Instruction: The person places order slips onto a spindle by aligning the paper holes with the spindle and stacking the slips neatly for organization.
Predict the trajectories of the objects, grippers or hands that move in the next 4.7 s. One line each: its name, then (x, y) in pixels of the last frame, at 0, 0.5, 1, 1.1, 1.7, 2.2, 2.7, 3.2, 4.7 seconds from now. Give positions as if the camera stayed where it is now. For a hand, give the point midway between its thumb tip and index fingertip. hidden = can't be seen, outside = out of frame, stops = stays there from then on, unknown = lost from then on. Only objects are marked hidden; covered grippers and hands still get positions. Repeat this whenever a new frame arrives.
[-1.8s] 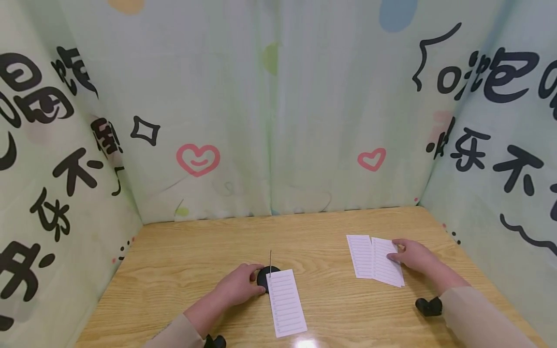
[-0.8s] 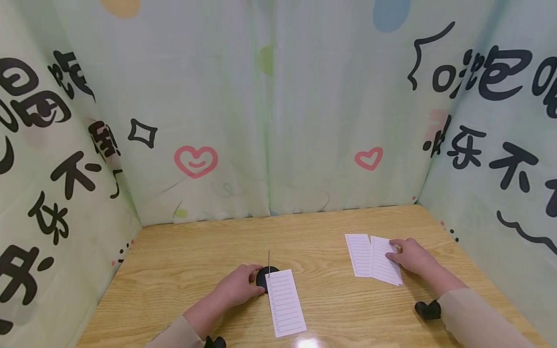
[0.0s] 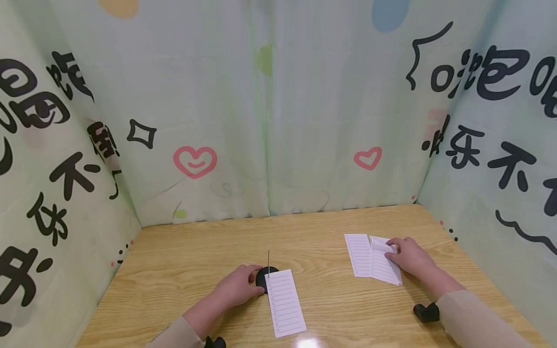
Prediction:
white lined order slip: (385, 260) (385, 260) (385, 259) (385, 258) (381, 256) (364, 260) (346, 263) (325, 266) (288, 275)
left hand: (272, 276) (272, 277) (272, 277) (272, 277) (272, 276) (272, 276) (270, 274) (269, 265) (279, 247)
right hand: (392, 248) (391, 245) (398, 239) (398, 238) (394, 233) (376, 236) (357, 237) (336, 238) (299, 245)

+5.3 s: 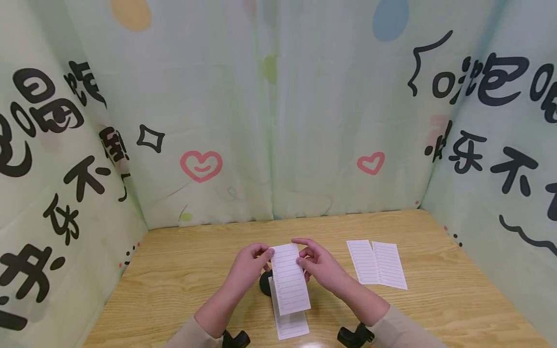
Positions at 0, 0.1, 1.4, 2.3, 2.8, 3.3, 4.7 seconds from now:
white lined order slip: (290, 278) (290, 278) (288, 294) (289, 306) stops
left hand: (282, 250) (282, 250) (280, 265) (280, 275) (277, 274) (275, 276) (276, 278)
right hand: (301, 248) (301, 248) (299, 265) (299, 277) (301, 276) (318, 267) (392, 249)

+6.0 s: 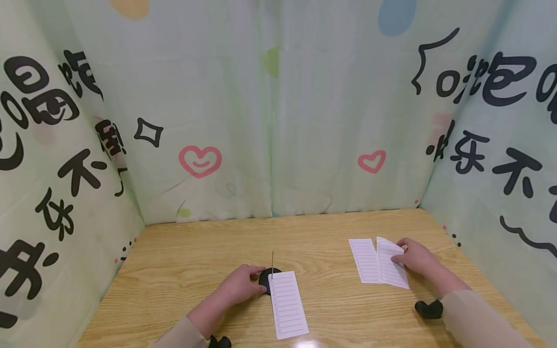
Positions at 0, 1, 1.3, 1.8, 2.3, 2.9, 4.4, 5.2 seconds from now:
white lined order slip: (392, 263) (395, 259) (387, 257) (354, 260) (312, 269) (300, 273) (292, 280) (289, 282)
left hand: (275, 276) (275, 277) (275, 276) (275, 276) (275, 277) (273, 266) (284, 250) (280, 248)
right hand: (399, 249) (411, 239) (403, 236) (366, 236) (324, 243) (313, 246) (304, 251) (303, 253)

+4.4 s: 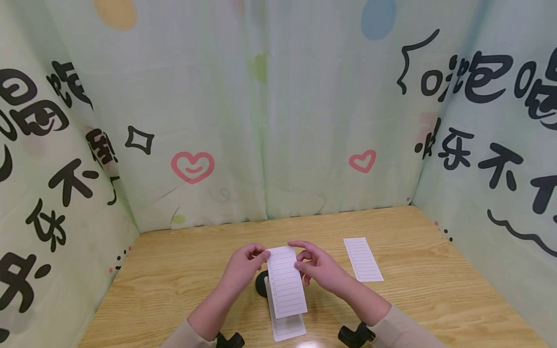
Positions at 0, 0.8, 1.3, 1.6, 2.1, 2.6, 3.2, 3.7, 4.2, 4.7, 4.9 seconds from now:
white lined order slip: (286, 281) (284, 283) (285, 288) (286, 293) (286, 304) stops
left hand: (278, 251) (275, 250) (274, 256) (275, 262) (275, 272) (275, 276) stops
right hand: (298, 252) (297, 254) (296, 258) (295, 264) (294, 277) (295, 279) (305, 271) (331, 255) (361, 247) (367, 244) (367, 243)

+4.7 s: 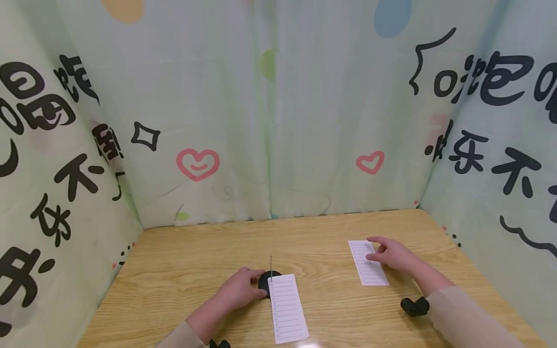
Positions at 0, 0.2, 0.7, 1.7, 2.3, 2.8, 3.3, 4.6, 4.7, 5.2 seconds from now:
white lined order slip: (368, 263) (368, 263) (369, 262) (365, 269) (347, 271) (325, 274) (306, 279) (285, 284) stops
left hand: (275, 280) (275, 279) (275, 280) (275, 280) (275, 280) (275, 279) (275, 280) (274, 250) (276, 249) (282, 252)
right hand: (372, 247) (373, 246) (372, 249) (375, 246) (357, 244) (338, 245) (318, 247) (302, 252) stops

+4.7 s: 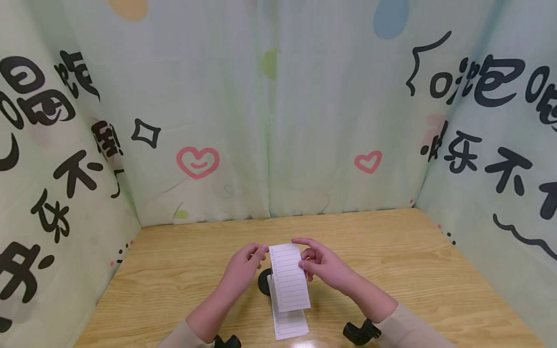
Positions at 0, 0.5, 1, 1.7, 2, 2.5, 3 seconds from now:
white lined order slip: (289, 276) (289, 278) (288, 278) (288, 279) (287, 279) (289, 283) (288, 296)
left hand: (276, 246) (282, 249) (280, 249) (278, 246) (278, 247) (277, 255) (278, 265)
right hand: (302, 249) (302, 251) (301, 251) (301, 251) (300, 252) (299, 256) (297, 268)

